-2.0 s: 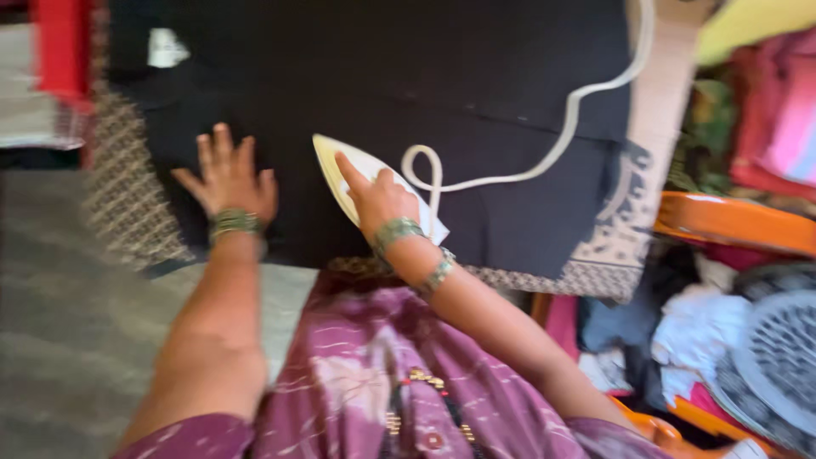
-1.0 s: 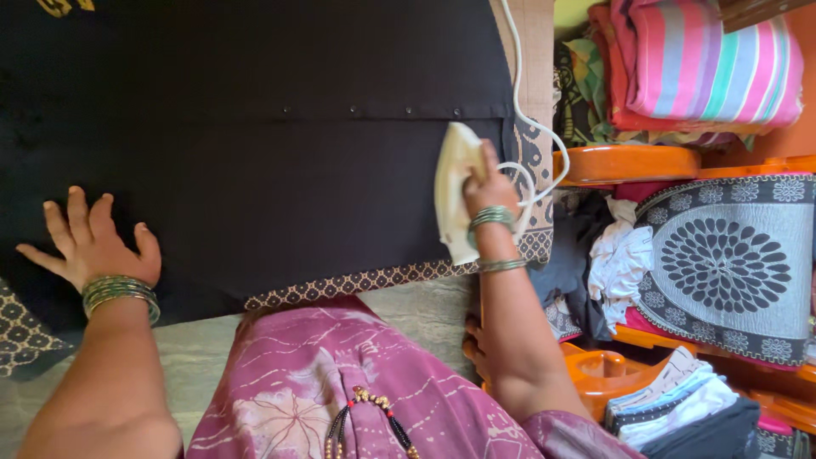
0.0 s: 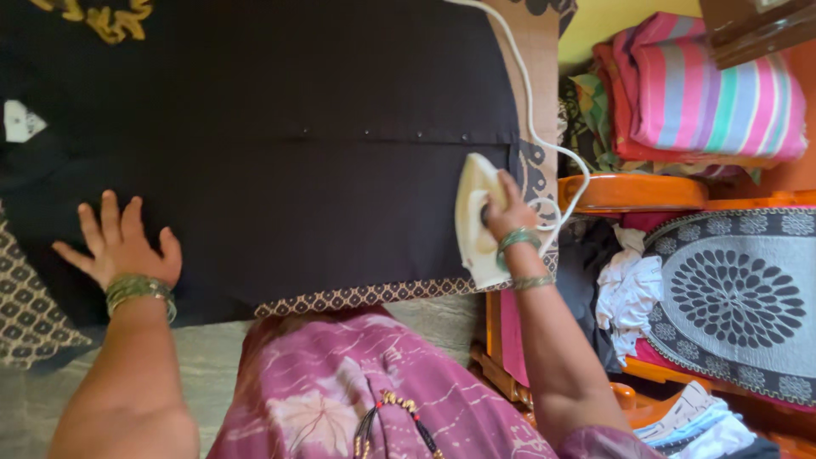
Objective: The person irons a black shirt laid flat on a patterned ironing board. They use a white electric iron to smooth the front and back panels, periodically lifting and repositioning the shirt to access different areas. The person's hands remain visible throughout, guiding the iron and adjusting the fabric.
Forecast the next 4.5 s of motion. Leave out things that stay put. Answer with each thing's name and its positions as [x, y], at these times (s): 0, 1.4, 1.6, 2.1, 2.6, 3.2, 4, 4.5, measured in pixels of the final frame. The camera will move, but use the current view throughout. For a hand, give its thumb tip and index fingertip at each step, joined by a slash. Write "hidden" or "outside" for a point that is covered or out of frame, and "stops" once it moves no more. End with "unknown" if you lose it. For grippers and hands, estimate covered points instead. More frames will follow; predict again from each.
white electric iron: [486, 221] [323, 195] [346, 123] [308, 20] outside [136, 21] outside outside
left hand: [164, 234]/[133, 203] [168, 128]/[127, 90] [173, 129]/[127, 91] [176, 126]/[126, 88] [176, 125]/[128, 86] [174, 122]/[119, 82] stops
right hand: [489, 195]/[502, 169] [326, 187]/[319, 143] [343, 111]/[332, 66] [292, 4]/outside outside [116, 16]/outside outside outside

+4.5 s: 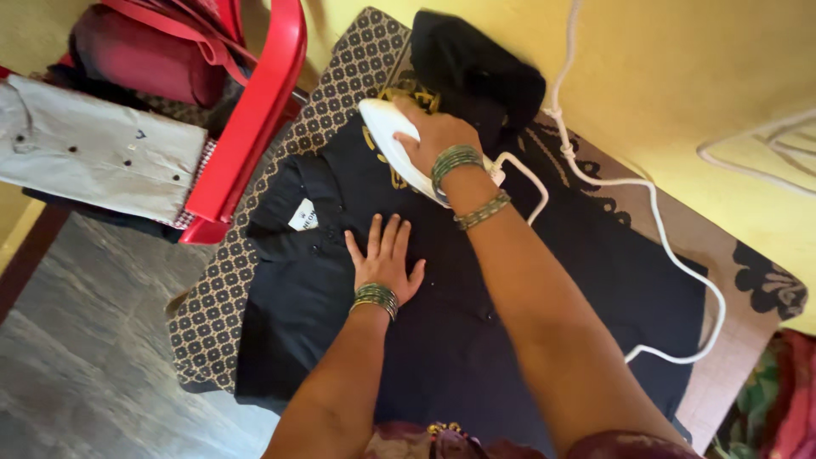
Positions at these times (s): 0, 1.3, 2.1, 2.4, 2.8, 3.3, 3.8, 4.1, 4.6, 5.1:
white electric iron: [405, 149] [650, 331] [726, 388] [672, 378] [704, 400] [543, 413] outside outside outside outside
left hand: [420, 262]/[402, 223] [423, 268]/[415, 220] [426, 268]/[416, 222] [424, 270]/[414, 223] [423, 275]/[413, 226] [427, 284]/[419, 237] [418, 298]/[418, 254] [415, 302]/[410, 258] [409, 299]/[402, 253] [362, 328]/[366, 290]
right hand: [398, 142]/[398, 104] [671, 318]/[704, 295] [751, 366]/[784, 357] [681, 371]/[710, 346] [713, 385]/[740, 362] [526, 411]/[541, 378] outside outside outside outside

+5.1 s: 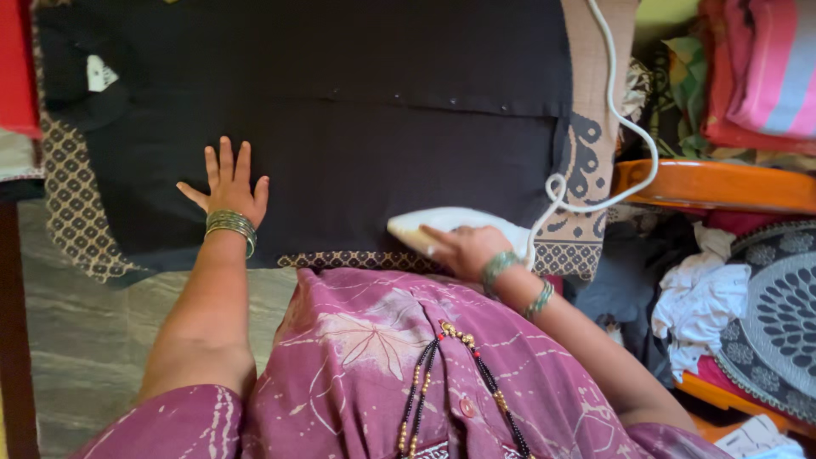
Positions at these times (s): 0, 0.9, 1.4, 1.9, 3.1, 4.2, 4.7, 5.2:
white electric iron: [456, 237] [418, 166] [356, 137] [288, 120] [328, 186] [566, 177] [604, 129] [641, 13]
left hand: [265, 181]/[246, 144] [232, 166]/[206, 131] [217, 159]/[188, 125] [212, 158]/[183, 125] [209, 148]/[190, 123] [276, 141]/[249, 106] [277, 130]/[245, 98] [273, 128]/[237, 96]
right hand: [434, 252]/[425, 222] [413, 153]/[421, 120] [353, 128]/[354, 94] [286, 122]/[278, 87] [324, 222]/[304, 197] [574, 152]/[595, 132] [611, 103]/[635, 82] outside

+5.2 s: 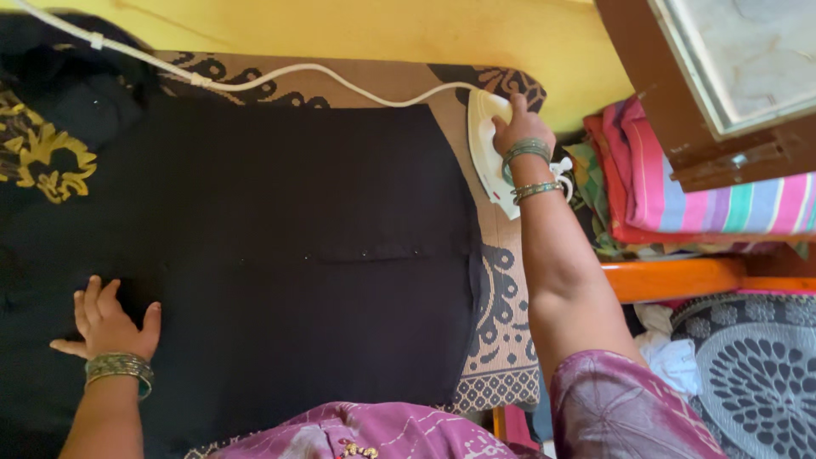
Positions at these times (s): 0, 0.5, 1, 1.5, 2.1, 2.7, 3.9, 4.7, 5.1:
black shirt with gold print: [242, 261] [242, 261] [280, 270] [255, 268] [191, 295] [139, 24] [219, 164] [266, 161] [264, 161]
left hand: [156, 305]/[112, 281] [146, 295]/[114, 274] [38, 291]/outside [28, 300]/outside outside outside outside [40, 241]/outside [210, 220]/[190, 182]
right hand: [494, 121]/[515, 100] [464, 196]/[494, 182] [465, 232]/[501, 204] [441, 231]/[478, 186] [609, 175]/[595, 171] [507, 88]/[509, 82] [485, 195]/[486, 187] [478, 175]/[483, 164] [397, 163]/[395, 141]

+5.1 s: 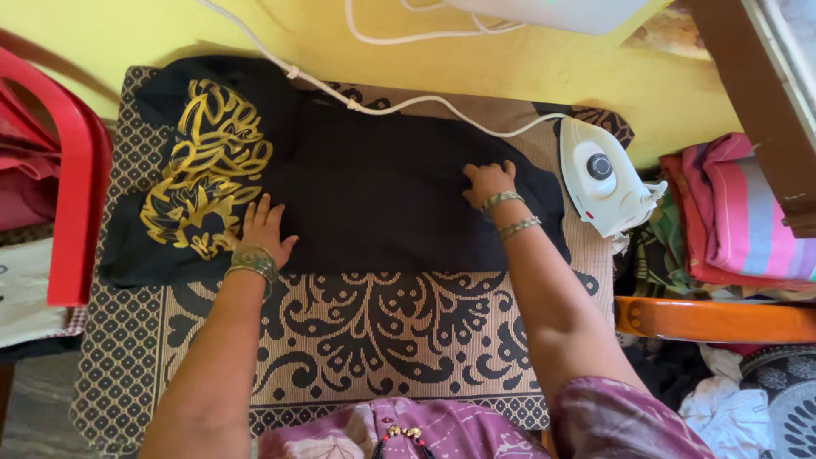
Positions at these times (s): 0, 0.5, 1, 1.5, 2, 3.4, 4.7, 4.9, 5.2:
black shirt with gold print: [344, 189] [350, 197] [346, 279] [342, 298] [320, 299] [294, 268] [325, 253] [330, 241] [330, 241]
left hand: [294, 240]/[281, 205] [290, 248]/[277, 225] [232, 441]/[211, 421] outside [225, 419]/[194, 402] [117, 310]/[80, 309] [241, 278]/[218, 246] stops
right hand: [467, 196]/[466, 175] [499, 302]/[497, 305] [504, 400]/[491, 390] [501, 416]/[496, 400] [408, 286]/[400, 261] [226, 112]/[190, 62] [513, 125]/[513, 122] [487, 146]/[500, 128] [512, 191]/[528, 157]

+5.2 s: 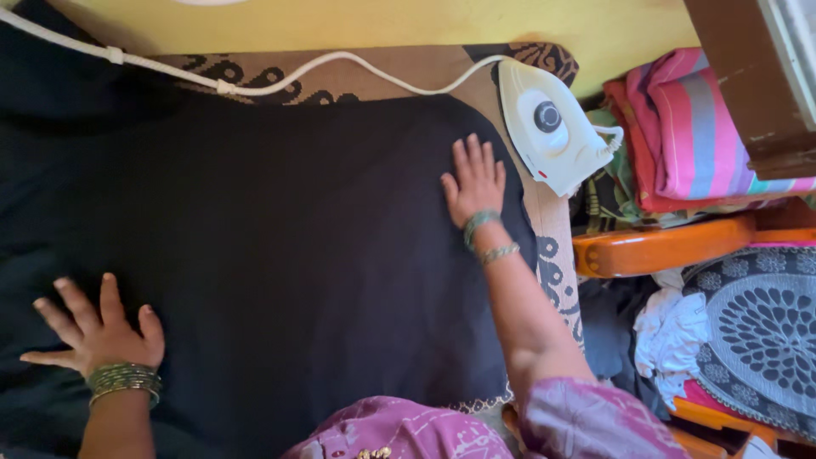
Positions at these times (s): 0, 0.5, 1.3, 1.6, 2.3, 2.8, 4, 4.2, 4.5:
white electric iron: [549, 126] [542, 133] [309, 325] [137, 323] [39, 337] [30, 345] [52, 368] [36, 358] [88, 408]
left hand: [143, 310]/[103, 281] [152, 301]/[116, 270] [114, 367]/[58, 355] [33, 402]/outside [7, 406]/[5, 412] outside/[4, 413] [32, 438]/[32, 439] [38, 439]/[39, 441] [35, 445]/[36, 443]
right hand: [439, 178]/[452, 142] [545, 108]/[567, 81] [290, 311]/[294, 273] [105, 308]/[114, 267] outside/[10, 270] outside [7, 359]/outside outside [60, 421]/[27, 388]

